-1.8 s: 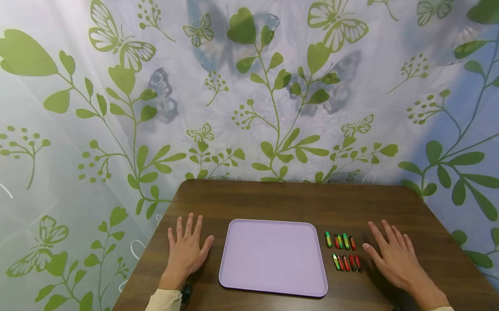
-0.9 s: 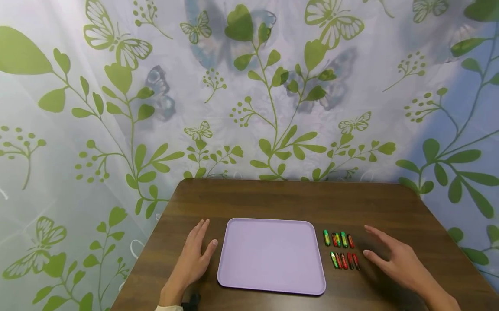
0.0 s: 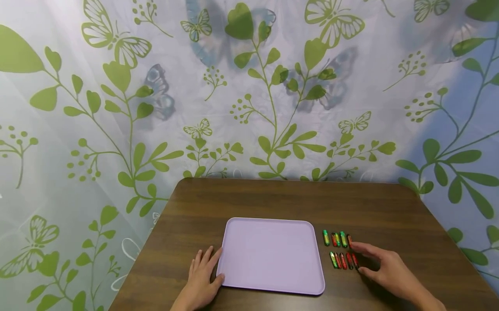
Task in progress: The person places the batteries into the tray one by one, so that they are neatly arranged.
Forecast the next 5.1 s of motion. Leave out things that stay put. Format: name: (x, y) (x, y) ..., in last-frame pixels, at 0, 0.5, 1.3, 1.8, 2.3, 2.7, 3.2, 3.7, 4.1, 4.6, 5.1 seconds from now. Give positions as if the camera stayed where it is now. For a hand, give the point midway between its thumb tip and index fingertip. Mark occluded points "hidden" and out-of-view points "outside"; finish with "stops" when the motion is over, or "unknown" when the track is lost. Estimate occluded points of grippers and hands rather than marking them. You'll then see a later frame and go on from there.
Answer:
red and black battery: (356, 261) (354, 260) (332, 241) (287, 230) (252, 239) (233, 245) (224, 247) stops
right hand: (358, 259) (355, 260) (333, 241) (290, 230) (254, 240) (236, 246) (226, 247) (225, 247) (236, 244) (254, 240) (276, 236)

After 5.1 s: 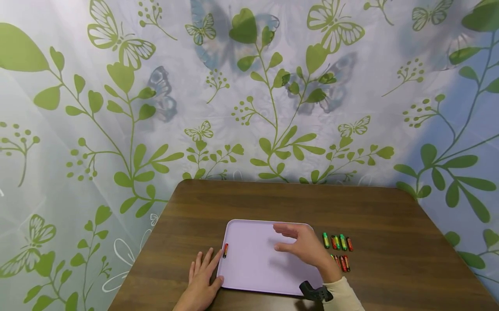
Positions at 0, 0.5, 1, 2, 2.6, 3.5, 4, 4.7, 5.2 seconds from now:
orange-red and black battery: (347, 263) (347, 263) (347, 263) (347, 263) (353, 257) (314, 245) (291, 241) (266, 238) (251, 244)
right hand: (277, 238) (302, 238) (327, 244) (348, 258) (353, 259) (317, 246) (293, 241) (267, 239) (253, 244)

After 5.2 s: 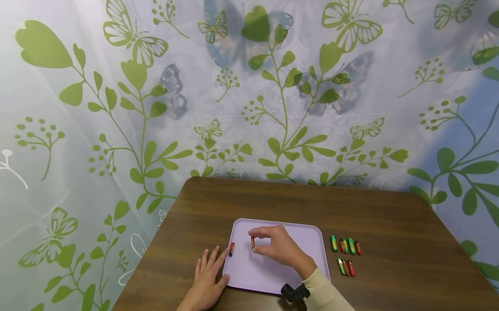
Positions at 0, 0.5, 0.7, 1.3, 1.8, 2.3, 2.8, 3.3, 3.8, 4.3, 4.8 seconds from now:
orange-red and black battery: (253, 243) (241, 248) (238, 249) (235, 248) (236, 242) stops
right hand: (255, 243) (243, 249) (239, 250) (234, 249) (241, 247) (259, 246) (275, 249) (293, 253) (315, 260) (342, 265) (345, 263)

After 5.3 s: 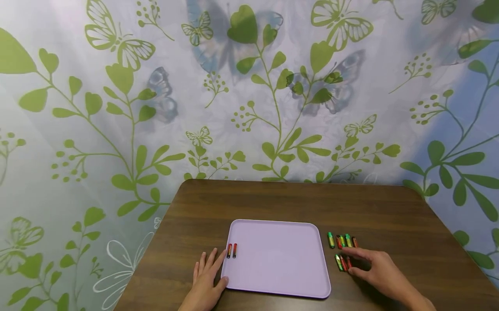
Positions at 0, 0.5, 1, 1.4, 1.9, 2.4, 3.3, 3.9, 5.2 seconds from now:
red and black battery: (349, 263) (338, 248) (307, 246) (287, 250) (267, 250) (250, 249) (241, 250) (241, 256) (241, 256)
left hand: (232, 268) (239, 270) (240, 271) (242, 274) (241, 274) (239, 268) (238, 267) (236, 269) (238, 272)
right hand: (349, 263) (339, 249) (310, 247) (290, 251) (268, 251) (251, 250) (240, 252) (248, 249) (322, 242)

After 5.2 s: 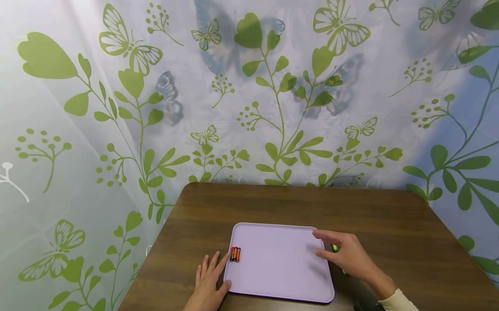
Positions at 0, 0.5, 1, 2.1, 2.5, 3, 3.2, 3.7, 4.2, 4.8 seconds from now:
red and black battery: (346, 265) (346, 265) (346, 265) (335, 255) (316, 247) (296, 246) (287, 244) (267, 242) (250, 248) (242, 251)
right hand: (318, 245) (343, 257) (348, 265) (337, 256) (318, 250) (298, 247) (288, 246) (269, 244) (252, 249) (243, 252)

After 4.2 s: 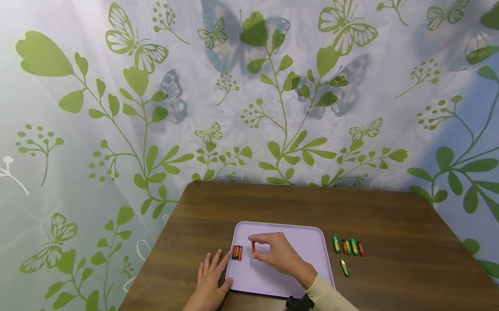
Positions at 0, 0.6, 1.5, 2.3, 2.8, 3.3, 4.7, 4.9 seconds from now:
red and black battery: (253, 247) (245, 251) stops
green and yellow battery: (345, 268) (345, 268) (345, 268) (345, 268) (345, 268) (345, 268) (329, 257) (318, 253)
right hand: (255, 249) (246, 252) (247, 253) (280, 251) (305, 255) (334, 263) (332, 258) (320, 254)

